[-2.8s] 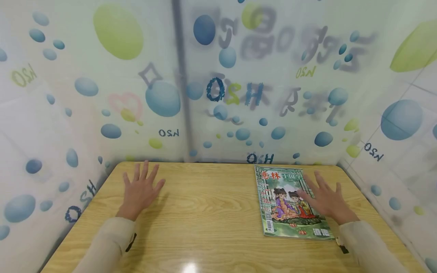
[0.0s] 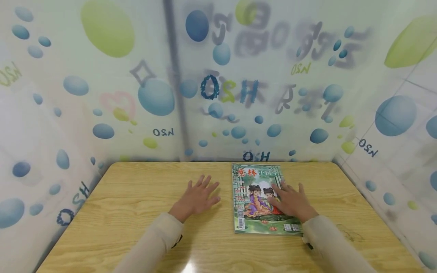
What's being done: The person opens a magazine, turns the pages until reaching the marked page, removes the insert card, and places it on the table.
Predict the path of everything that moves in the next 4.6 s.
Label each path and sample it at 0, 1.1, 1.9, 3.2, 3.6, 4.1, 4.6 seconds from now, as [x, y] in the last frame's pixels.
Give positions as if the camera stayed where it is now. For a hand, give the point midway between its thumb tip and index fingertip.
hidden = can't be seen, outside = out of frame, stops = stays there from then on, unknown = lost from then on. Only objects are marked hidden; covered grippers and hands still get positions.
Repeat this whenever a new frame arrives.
illustrated magazine with green cover: [264, 197] [246, 199] [237, 200] stops
left hand: [215, 190] [224, 203] [218, 205] [216, 207] unknown
right hand: [267, 192] [250, 193] [242, 193] [255, 222] unknown

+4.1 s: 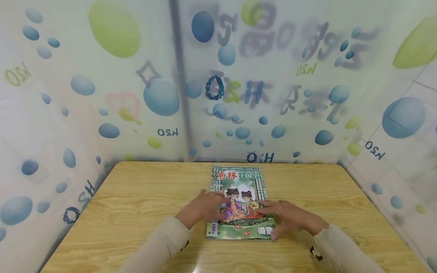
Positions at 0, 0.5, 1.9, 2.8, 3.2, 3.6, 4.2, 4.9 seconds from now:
illustrated magazine with green cover: [239, 201] [239, 201] [239, 202] [237, 201] [226, 200] [221, 201] stops
left hand: [225, 213] [245, 228] [244, 213] [221, 208] [215, 207] stops
right hand: [259, 224] [258, 221] [270, 203] [260, 221] stops

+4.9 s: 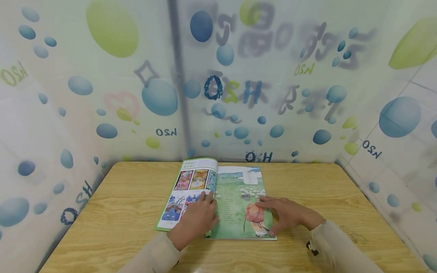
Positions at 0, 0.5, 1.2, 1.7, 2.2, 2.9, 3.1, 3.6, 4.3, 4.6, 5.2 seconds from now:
left hand: [213, 209] [219, 212] [218, 216] [217, 213] [223, 204] [221, 218] [220, 218] [218, 216] [211, 218] [212, 214] unknown
right hand: [258, 219] [256, 215] [255, 211] [268, 194] [260, 209] [258, 218] stops

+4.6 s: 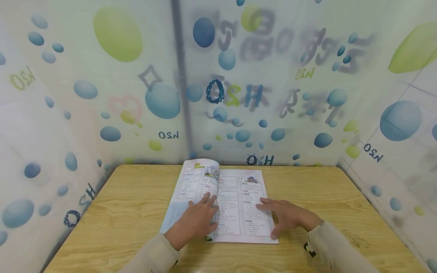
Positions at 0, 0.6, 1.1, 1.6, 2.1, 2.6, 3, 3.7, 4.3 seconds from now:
right hand: [259, 221] [258, 220] [256, 218] [255, 215] [258, 207] [265, 200] [259, 214] unknown

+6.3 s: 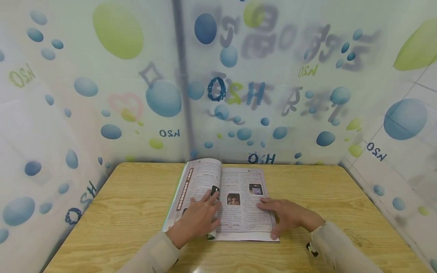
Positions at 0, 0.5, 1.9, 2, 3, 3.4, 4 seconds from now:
left hand: [217, 211] [217, 211] [225, 213] [227, 213] [228, 218] [225, 220] [219, 214]
right hand: [260, 221] [258, 219] [260, 204] [261, 202] [261, 213] [260, 221] [261, 222]

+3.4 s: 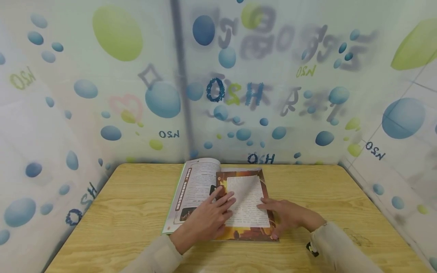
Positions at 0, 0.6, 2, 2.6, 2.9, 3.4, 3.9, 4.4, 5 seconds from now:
left hand: [225, 220] [219, 214] [217, 208] [215, 208] [216, 208] [225, 216] [226, 223] [235, 211] [228, 215]
right hand: [260, 221] [260, 222] [260, 222] [260, 221] [258, 220] [257, 218] [256, 213] [260, 198] [261, 203]

